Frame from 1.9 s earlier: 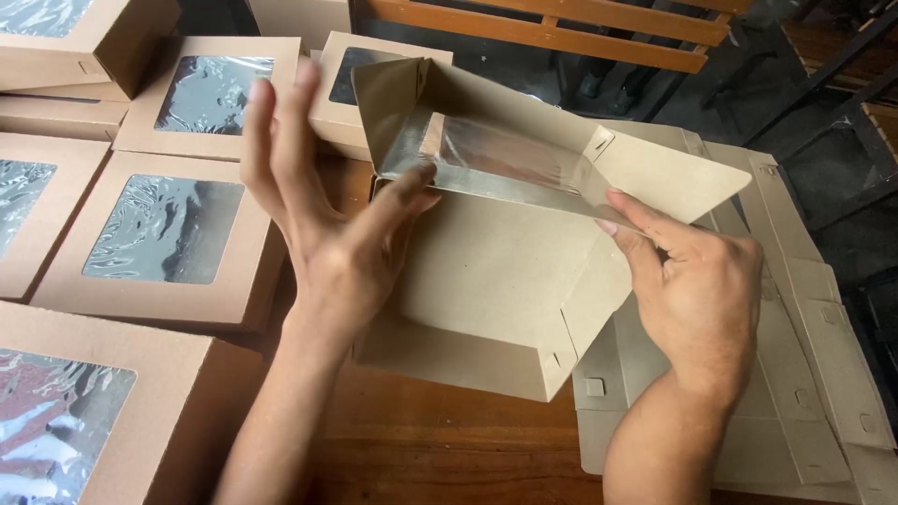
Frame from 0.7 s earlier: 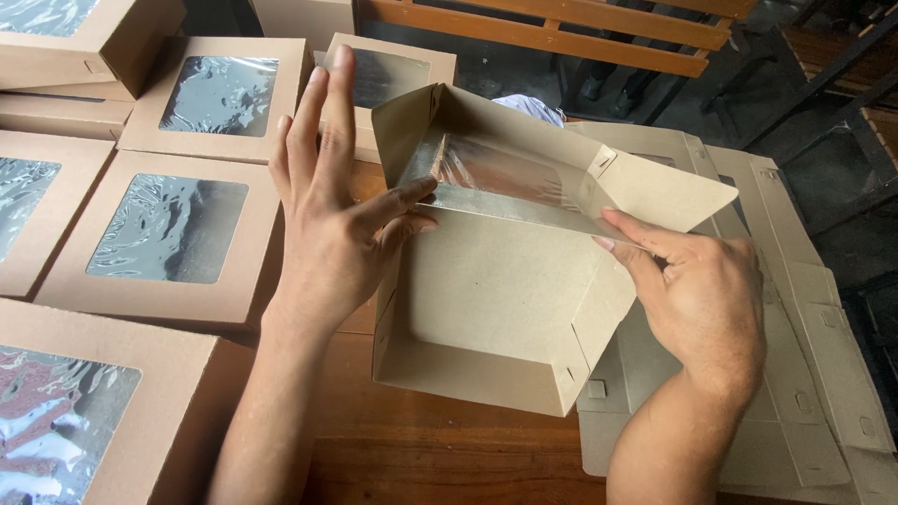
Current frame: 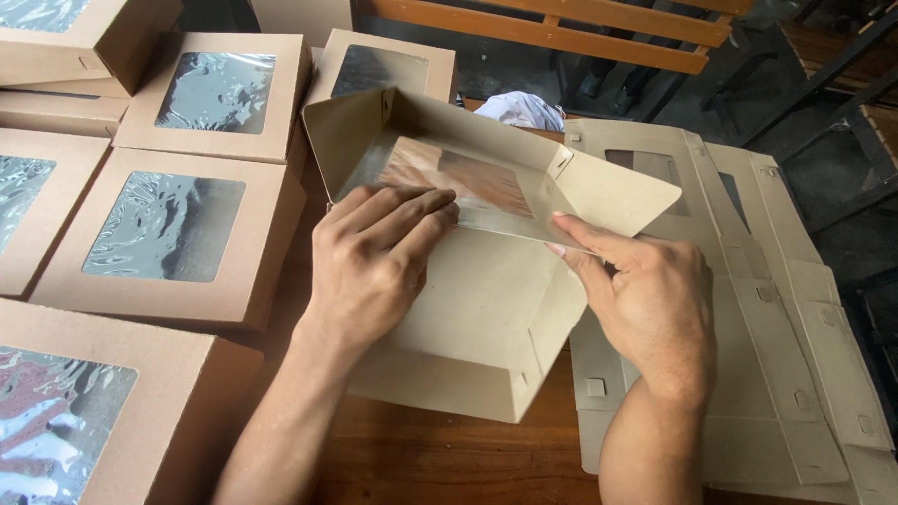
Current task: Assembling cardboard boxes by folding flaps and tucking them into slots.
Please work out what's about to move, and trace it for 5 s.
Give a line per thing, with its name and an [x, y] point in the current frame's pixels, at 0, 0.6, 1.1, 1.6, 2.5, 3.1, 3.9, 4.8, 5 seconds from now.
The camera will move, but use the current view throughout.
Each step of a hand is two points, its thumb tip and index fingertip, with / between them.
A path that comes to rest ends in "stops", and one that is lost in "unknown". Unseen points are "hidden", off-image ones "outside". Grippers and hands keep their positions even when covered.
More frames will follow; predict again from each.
brown cardboard box with clear window: [460, 250] [447, 273] [427, 288] [414, 281] [415, 287] [452, 287] [490, 287] [518, 241] [509, 259]
left hand: [436, 202]/[453, 211] [467, 213]/[468, 219] [467, 223]/[477, 248] [490, 237]/[501, 253] [513, 248]/[504, 250] [486, 248]/[467, 232] [467, 215]/[447, 230] [462, 233]/[415, 133] [338, 148]/[355, 112]
right hand: [559, 249]/[562, 219] [537, 256]/[543, 224] [514, 268]/[526, 223] [522, 271]/[514, 223] [532, 280]/[532, 238] [555, 263]/[554, 236] [580, 255]/[592, 230] [628, 232]/[648, 213] [616, 239]/[630, 219]

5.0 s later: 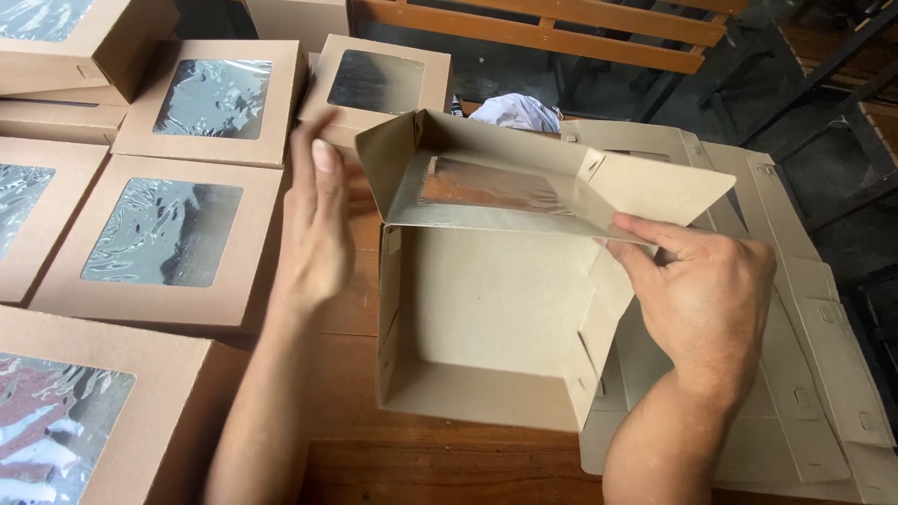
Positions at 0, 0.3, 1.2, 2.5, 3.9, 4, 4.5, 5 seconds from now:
brown cardboard box with clear window: [505, 260] [477, 295] [493, 217] [446, 300] [452, 246] [453, 245] [454, 247] [454, 254]
left hand: [331, 152]/[349, 116] [353, 140]/[351, 196] [348, 229]/[404, 176] [403, 219]/[361, 225] [384, 258]/[355, 247] [381, 256]/[352, 244] [388, 264]/[367, 248] [382, 280]/[366, 263]
right hand: [612, 238]/[625, 218] [573, 270]/[588, 219] [615, 228]/[637, 208] [574, 313]/[590, 252] [559, 258]/[543, 248] [575, 256]/[549, 247] [572, 268]/[562, 303] [546, 285]/[544, 261]

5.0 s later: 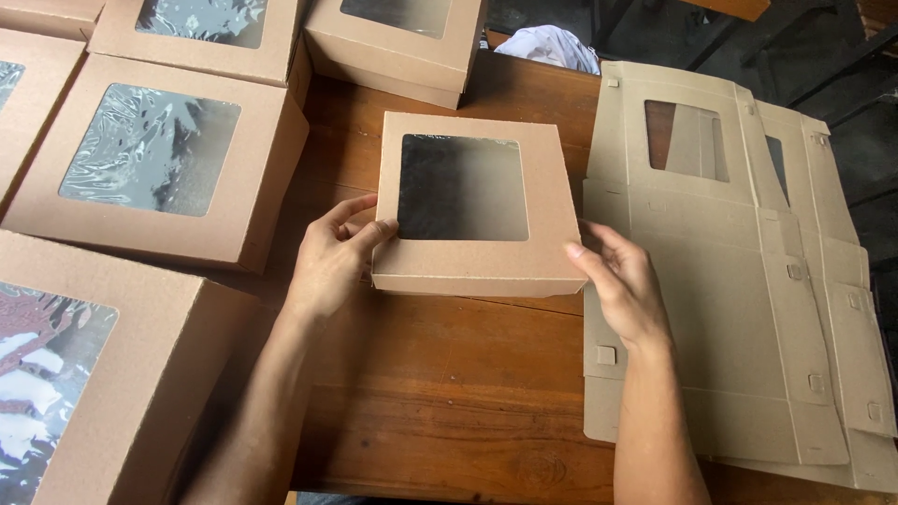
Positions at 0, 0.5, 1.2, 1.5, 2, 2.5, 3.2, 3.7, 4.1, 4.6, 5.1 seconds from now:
brown cardboard box with clear window: [474, 203] [479, 213] [469, 201] [468, 202] [476, 195] [487, 180] [510, 192] [529, 253] [479, 172] [488, 192] [486, 215]
left hand: [392, 226]/[376, 205] [405, 236]/[385, 215] [412, 229]/[383, 209] [412, 230]/[382, 206] [403, 215]/[381, 197] [385, 225]/[374, 171] [377, 268]/[364, 169] [377, 312]/[376, 168] [351, 235]/[378, 161] [438, 279]/[390, 181] [444, 294]/[406, 203]
right hand: [573, 247]/[571, 219] [571, 271]/[572, 242] [561, 262]/[551, 252] [558, 270]/[544, 281] [551, 266]/[553, 263] [549, 264]/[547, 226] [515, 294]/[514, 269] [512, 289]/[519, 258] [526, 283]/[565, 200] [624, 218]/[602, 211] [622, 211]/[581, 217]

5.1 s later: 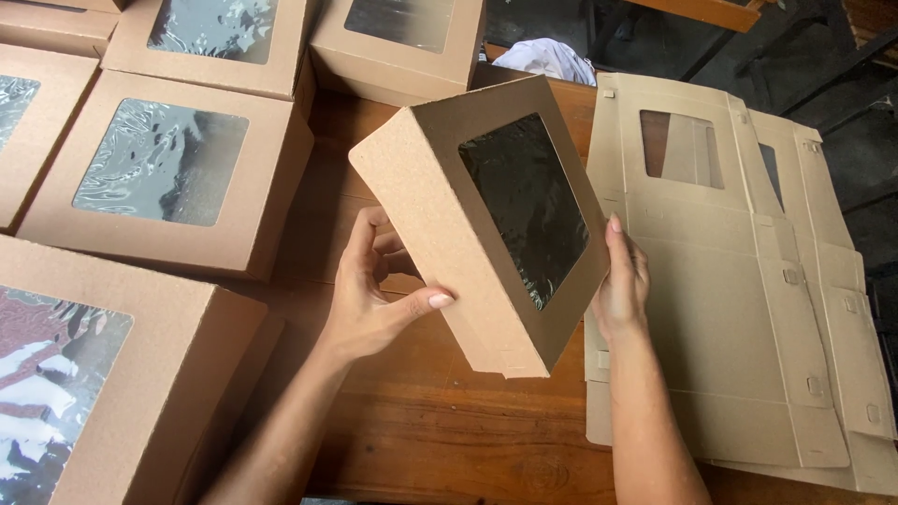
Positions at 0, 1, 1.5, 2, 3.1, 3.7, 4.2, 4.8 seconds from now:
brown cardboard box with clear window: [488, 222] [474, 230] [519, 207] [524, 181] [506, 263] [489, 246] [515, 210] [494, 220]
left hand: [448, 297]/[411, 210] [438, 295]/[340, 188] [340, 208]/[344, 168] [377, 215]/[379, 194] [391, 241]/[395, 293] [375, 207]/[376, 239] [385, 231]/[394, 191] [374, 210]/[397, 198]
right hand: [620, 217]/[580, 222] [634, 231]/[630, 217] [683, 314]/[631, 211] [622, 254]/[599, 214] [604, 231]/[583, 223] [592, 233]/[570, 220] [574, 295]/[573, 234] [560, 241]/[583, 206]

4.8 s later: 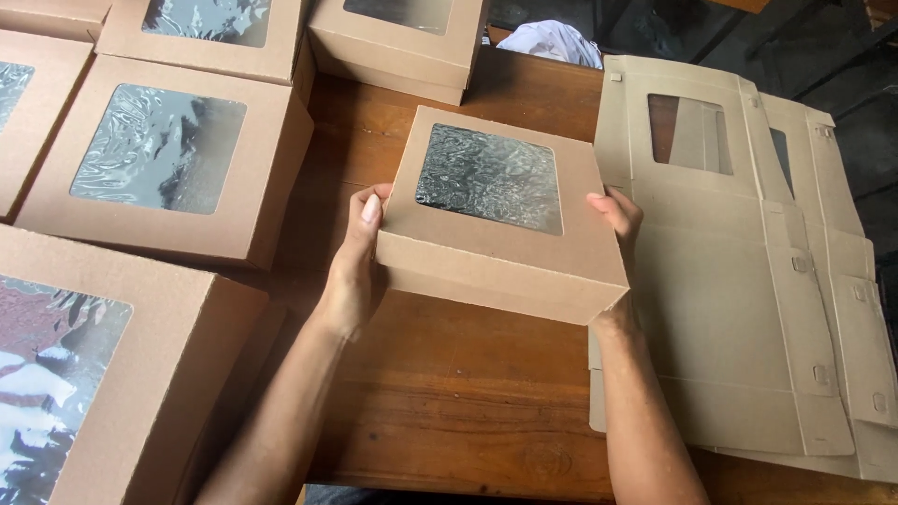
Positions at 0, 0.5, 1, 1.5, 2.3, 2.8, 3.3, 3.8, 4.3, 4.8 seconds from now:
brown cardboard box with clear window: [497, 210] [493, 197] [502, 178] [430, 160] [414, 164] [417, 150] [434, 113] [122, 132] [57, 113] outside
left hand: [373, 201]/[397, 188] [391, 223]/[396, 178] [414, 227]/[399, 160] [342, 195]/[332, 148] [338, 194]/[316, 166] [339, 196]/[327, 169] [385, 212]/[386, 205] [314, 235]/[334, 158] [382, 216]/[378, 201] [413, 213]/[405, 226]
right hand: [565, 232]/[588, 196] [542, 253]/[600, 193] [540, 257]/[620, 189] [549, 270]/[546, 201] [480, 282]/[502, 213] [539, 247]/[541, 192] [550, 233]/[574, 173] [306, 218]/[322, 145] [194, 247]/[200, 159] [129, 242]/[113, 130]

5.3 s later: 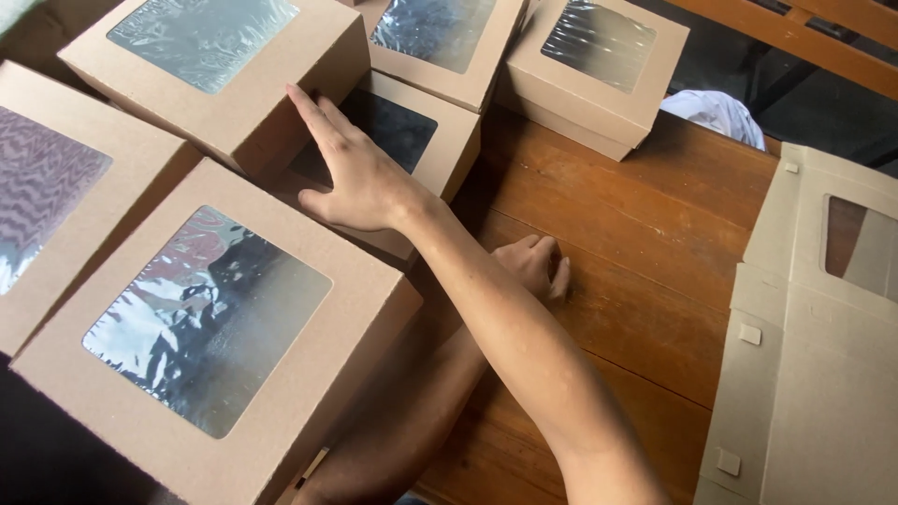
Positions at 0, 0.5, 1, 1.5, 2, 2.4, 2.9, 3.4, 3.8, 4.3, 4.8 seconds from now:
brown cardboard box with clear window: [217, 59] [182, 38] [205, 64] stops
brown cardboard box with clear window: [592, 67] [592, 67] [592, 67] [589, 76] [584, 90] [579, 86] [649, 89] [408, 119] [350, 119] [348, 114] [342, 113]
left hand: [521, 247]/[505, 252] [519, 248]/[502, 248] [560, 278]/[540, 270] [564, 267]/[549, 267] [564, 266]/[550, 267] [562, 267]/[549, 269] [563, 268]/[548, 269] [548, 278]/[541, 268] [543, 275]/[534, 268] [544, 273]/[532, 269] [554, 280]/[537, 279]
right hand: [308, 191]/[290, 84] [299, 167]/[253, 62] [487, 64]/[494, 56] [630, 114]/[623, 144] [642, 135]/[635, 148] [625, 112]/[633, 135] [730, 133]/[699, 125] [478, 163]/[526, 128] [419, 215]/[459, 167] [429, 186]/[469, 136] [434, 195]/[454, 156]

